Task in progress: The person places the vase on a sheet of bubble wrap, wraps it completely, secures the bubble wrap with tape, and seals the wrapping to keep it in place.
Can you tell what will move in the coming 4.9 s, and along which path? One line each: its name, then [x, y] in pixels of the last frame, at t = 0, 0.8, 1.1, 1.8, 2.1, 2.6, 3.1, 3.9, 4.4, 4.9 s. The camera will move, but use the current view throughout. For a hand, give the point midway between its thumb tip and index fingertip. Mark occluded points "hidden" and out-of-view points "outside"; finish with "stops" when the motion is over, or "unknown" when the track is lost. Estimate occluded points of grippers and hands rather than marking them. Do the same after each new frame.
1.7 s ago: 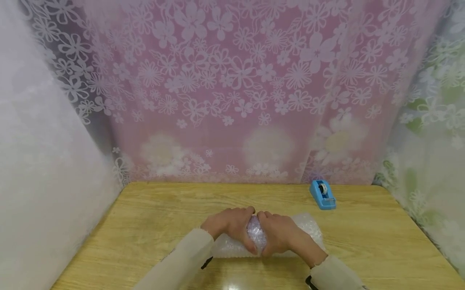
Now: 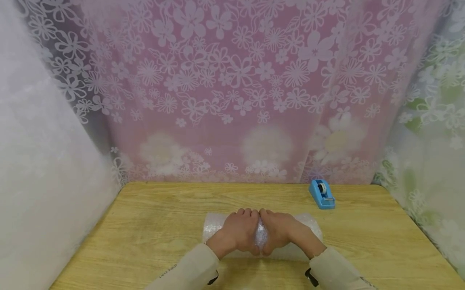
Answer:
left hand: [263, 233] [261, 231] [261, 231] [262, 229] [260, 229] [259, 231] [263, 243] [264, 235] stops
right hand: [265, 238] [264, 235] [264, 233] [264, 225] [263, 226] [264, 226] [267, 241] [265, 239] [268, 239] [268, 235]

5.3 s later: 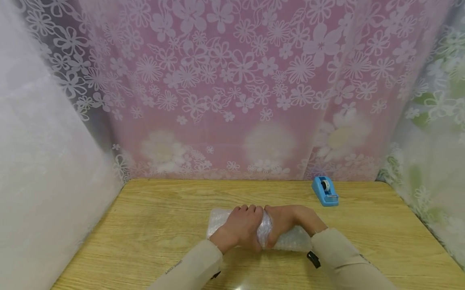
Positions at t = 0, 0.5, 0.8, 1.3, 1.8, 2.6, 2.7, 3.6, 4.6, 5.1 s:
right hand: [269, 231] [270, 231] [268, 227] [269, 223] [271, 225] [265, 224] [265, 225] [265, 223] [264, 234] [268, 228]

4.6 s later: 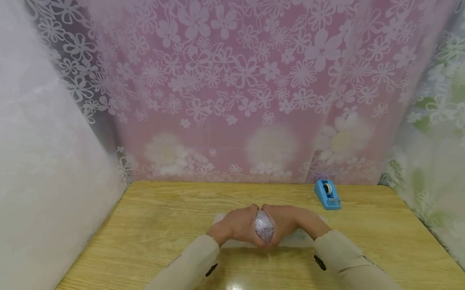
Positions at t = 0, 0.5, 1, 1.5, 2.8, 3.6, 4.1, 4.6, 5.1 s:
right hand: [266, 237] [270, 231] [270, 231] [269, 232] [299, 193] [347, 202] [342, 202] stops

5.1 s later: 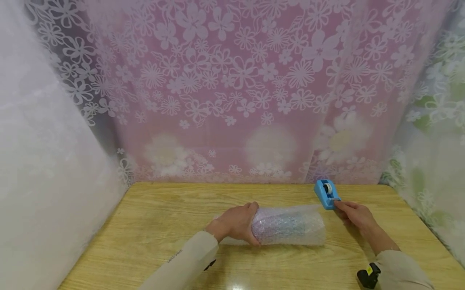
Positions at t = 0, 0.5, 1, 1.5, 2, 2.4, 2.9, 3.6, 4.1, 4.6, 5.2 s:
piece of clear tape: hidden hidden [333, 200] [332, 206] [335, 205] [335, 202] [310, 203] [263, 220] [258, 218] stops
right hand: [340, 203] [341, 203] [341, 203] [337, 208] [340, 207] [340, 202] [319, 202] [271, 218] [264, 217] stops

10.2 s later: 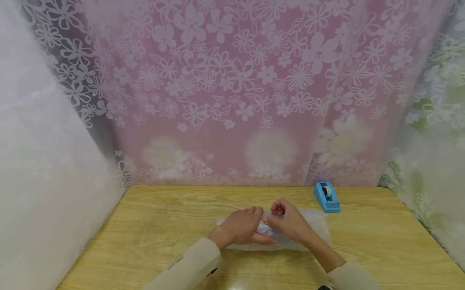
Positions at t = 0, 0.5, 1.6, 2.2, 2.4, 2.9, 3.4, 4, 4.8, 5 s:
vase rolled in bubble wrap: [272, 230] [272, 230] [271, 232] [272, 235] [271, 236] [271, 236] [271, 236] [273, 235] [264, 239] [263, 236]
left hand: [270, 231] [269, 231] [274, 223] [279, 223] [278, 223] [269, 216] [275, 215] [278, 223] [270, 221] [265, 219]
right hand: [272, 213] [270, 212] [279, 209] [284, 210] [288, 210] [300, 223] [302, 249] [297, 253] [284, 234] [280, 227]

